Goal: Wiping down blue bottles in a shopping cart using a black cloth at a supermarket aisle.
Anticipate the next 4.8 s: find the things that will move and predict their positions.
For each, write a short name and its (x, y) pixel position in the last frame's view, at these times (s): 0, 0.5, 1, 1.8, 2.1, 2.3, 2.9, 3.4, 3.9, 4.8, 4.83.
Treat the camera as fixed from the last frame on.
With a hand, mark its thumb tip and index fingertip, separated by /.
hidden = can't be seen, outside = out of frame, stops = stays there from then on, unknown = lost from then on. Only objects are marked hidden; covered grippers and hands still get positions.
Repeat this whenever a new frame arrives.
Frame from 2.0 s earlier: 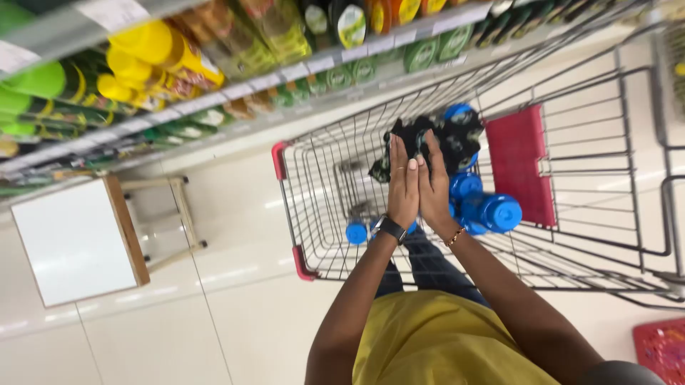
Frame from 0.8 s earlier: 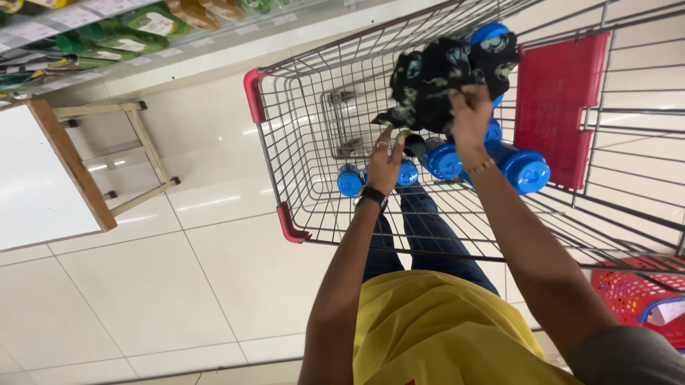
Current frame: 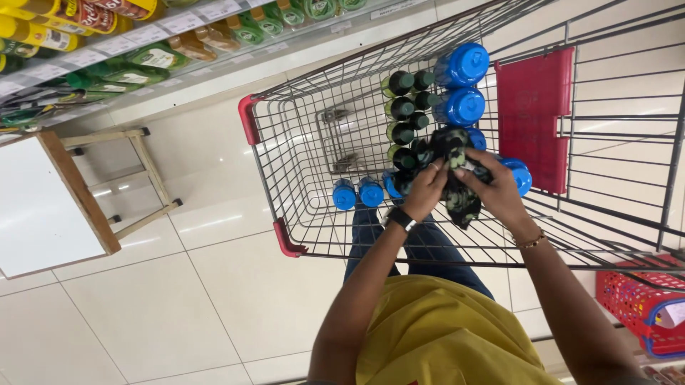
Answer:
black floral cloth: (452, 174) (446, 193) (453, 198) (460, 216) (487, 219) outside outside hidden hidden hidden hidden
small dark bottle with green label: (404, 158) (399, 162) (401, 162) (471, 195) (472, 160) (493, 169) (546, 182) (503, 124) (445, 4) hidden hidden
left hand: (447, 167)/(451, 160) (403, 170)/(396, 157) (399, 167)/(398, 154) (460, 154)/(451, 112) (503, 170)/(429, 94) (482, 172)/(459, 101) (531, 193)/(541, 109) (525, 132)/(453, 17) (424, 80)/outside unknown
right hand: (456, 176)/(461, 151) (463, 189)/(462, 179) (455, 169)/(459, 159) (479, 130)/(444, 127) (493, 115)/(475, 107) (604, 99)/(565, 51) (586, 66)/(577, 19) (503, 152)/(535, 53) (452, 72)/outside unknown

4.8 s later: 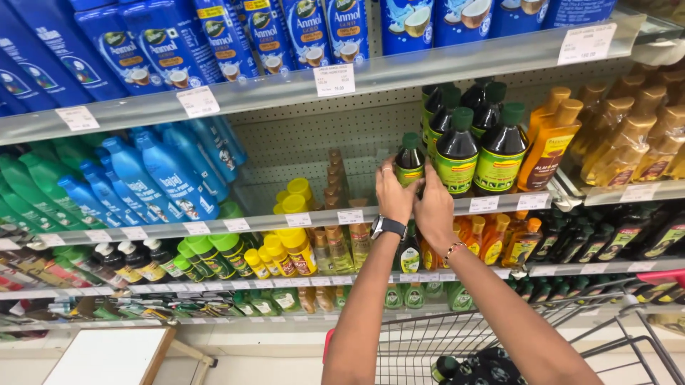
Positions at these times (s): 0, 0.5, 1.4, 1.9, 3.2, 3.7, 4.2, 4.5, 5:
black floral cloth: (490, 369) (490, 369) (490, 369) (449, 325) outside outside outside outside outside
small dark bottle with green label: (409, 164) (414, 157) hidden hidden (410, 196) stops
small dark bottle with green label: (435, 377) (435, 377) (435, 377) outside (452, 376) outside outside (462, 339) (442, 286)
left hand: (422, 181)/(396, 156) (413, 179)/(400, 154) outside/(436, 383) outside outside/(430, 340) outside/(469, 369) outside/(472, 351) (485, 354)/(452, 309) (448, 306)/(426, 264)
right hand: (417, 192)/(431, 157) (416, 189)/(422, 176) outside/(454, 380) outside (493, 379)/(488, 375) outside/(492, 366) (514, 362)/(515, 345) (480, 369)/(481, 338) (444, 317)/(456, 275)

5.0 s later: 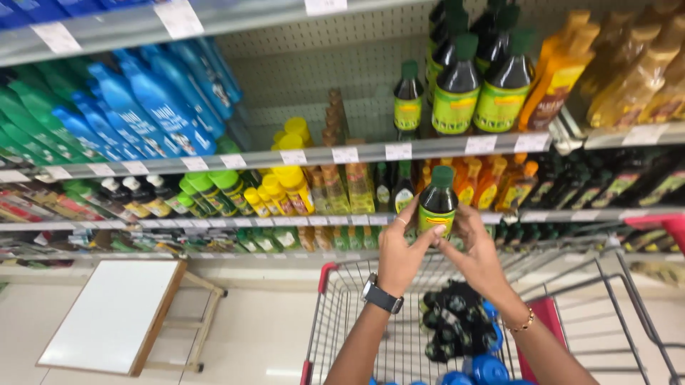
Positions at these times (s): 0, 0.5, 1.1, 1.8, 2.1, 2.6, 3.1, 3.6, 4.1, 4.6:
black floral cloth: (462, 319) (462, 319) (462, 319) (462, 319) (462, 319) (462, 319) (462, 319) (438, 247) (450, 248) (419, 289)
small dark bottle with green label: (437, 205) (419, 113) (405, 100) (412, 88) (415, 84) (409, 92) stops
small dark bottle with green label: hidden hidden hidden hidden hidden hidden hidden hidden (409, 306) (425, 297)
left hand: (442, 227)/(424, 190) (429, 132)/(402, 107) (413, 119)/(395, 98) (412, 109)/(394, 66) (418, 108)/(400, 66) (420, 153)/(406, 117) (429, 299)/(428, 286) (431, 315)/(429, 297) (412, 301)/(406, 289) (427, 294)/(429, 276)
right hand: (437, 240)/(452, 202) (413, 140)/(438, 99) (410, 132)/(430, 94) (415, 127)/(418, 105) (416, 128)/(419, 101) (425, 158)/(424, 133) (434, 297)/(435, 284) (440, 307)/(443, 291) (488, 291)/(490, 293) (432, 316)/(439, 276)

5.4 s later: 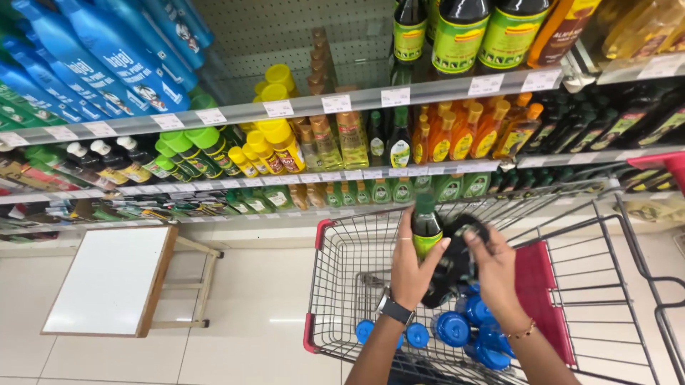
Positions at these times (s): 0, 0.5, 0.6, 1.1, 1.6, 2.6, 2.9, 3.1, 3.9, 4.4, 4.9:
black floral cloth: (458, 257) (458, 235) (456, 237) (487, 248) (465, 257) (465, 257) (465, 257) (465, 257) (465, 257) (465, 257) (464, 246)
small dark bottle with green label: (426, 228) (441, 250) (441, 253) (454, 236) (435, 173) (408, 49) (408, 48) (407, 42) (407, 56) stops
left hand: (445, 243)/(411, 207) (445, 265)/(435, 228) (446, 266)/(436, 230) (472, 256)/(452, 214) (457, 186)/(425, 145) (407, 63)/(392, 24) (407, 63)/(389, 22) (408, 64)/(386, 22) (423, 185)/(412, 160) (429, 268)/(423, 247) (430, 288)/(433, 267)
right hand: (465, 238)/(462, 229) (465, 233)/(458, 222) (465, 236)/(458, 222) (495, 221)/(498, 205) (444, 220)/(460, 177) (409, 78)/(432, 37) (412, 76)/(429, 38) (409, 75)/(421, 62) (428, 188)/(431, 174) (441, 264)/(443, 248) (456, 268)/(453, 257)

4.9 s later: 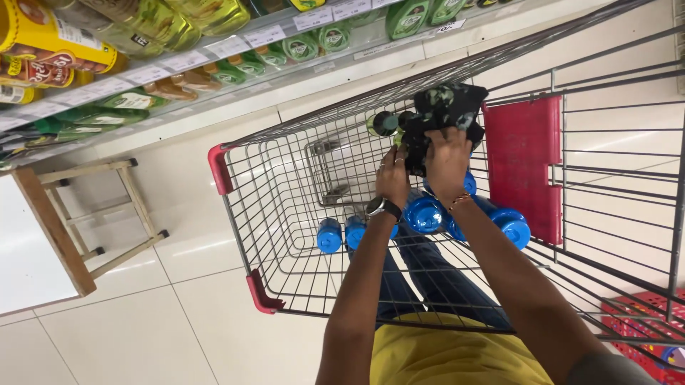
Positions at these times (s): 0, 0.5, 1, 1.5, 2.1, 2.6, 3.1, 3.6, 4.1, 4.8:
black floral cloth: (444, 120) (439, 152) (447, 194) (437, 182) (419, 195) (423, 200) (420, 212) (397, 382) outside outside
small dark bottle with green label: hidden (396, 159) (396, 162) (396, 158) (391, 160) (396, 174) (372, 228) (332, 292) (303, 381) (315, 361)
left hand: (400, 170)/(402, 145) (433, 190)/(429, 165) (393, 175)/(398, 161) (392, 166)/(395, 158) (388, 170)/(392, 150) (400, 181)/(393, 156) (392, 210)/(366, 184) (366, 245)/(348, 225) (343, 283)/(314, 247) (359, 289)/(331, 217)
right hand: (433, 147)/(428, 133) (426, 178)/(432, 151) (444, 197)/(447, 181) (429, 190)/(431, 181) (432, 170)/(430, 153) (437, 169)/(439, 163) (443, 201)/(435, 176) (395, 275)/(368, 235) (382, 262)/(384, 239) (380, 280)/(370, 237)

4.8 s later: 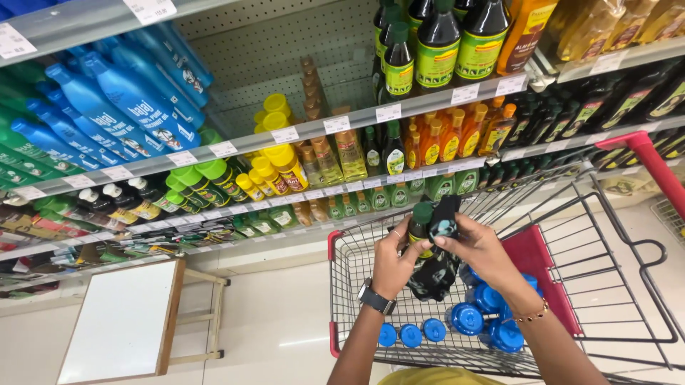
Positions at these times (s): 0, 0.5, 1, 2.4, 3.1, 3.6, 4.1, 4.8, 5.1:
black floral cloth: (437, 255) (435, 260) (406, 273) stops
small dark bottle with green label: (421, 230) (418, 216) (408, 196) (367, 77) (350, 79) (342, 82) (342, 71) hidden hidden
left hand: (430, 242)/(417, 213) (424, 221)/(412, 198) (426, 208)/(402, 185) (368, 94)/(354, 71) (350, 97)/(339, 71) (344, 100)/(331, 74) (365, 164)/(357, 143) (411, 289)/(401, 269) (424, 260)/(414, 246)
right hand: (439, 241)/(433, 223) (436, 246)/(433, 222) (415, 225)/(423, 188) (378, 113)/(375, 85) (367, 111)/(359, 85) (361, 116)/(353, 91) (373, 170)/(368, 155) (417, 283)/(422, 271) (420, 278)/(431, 269)

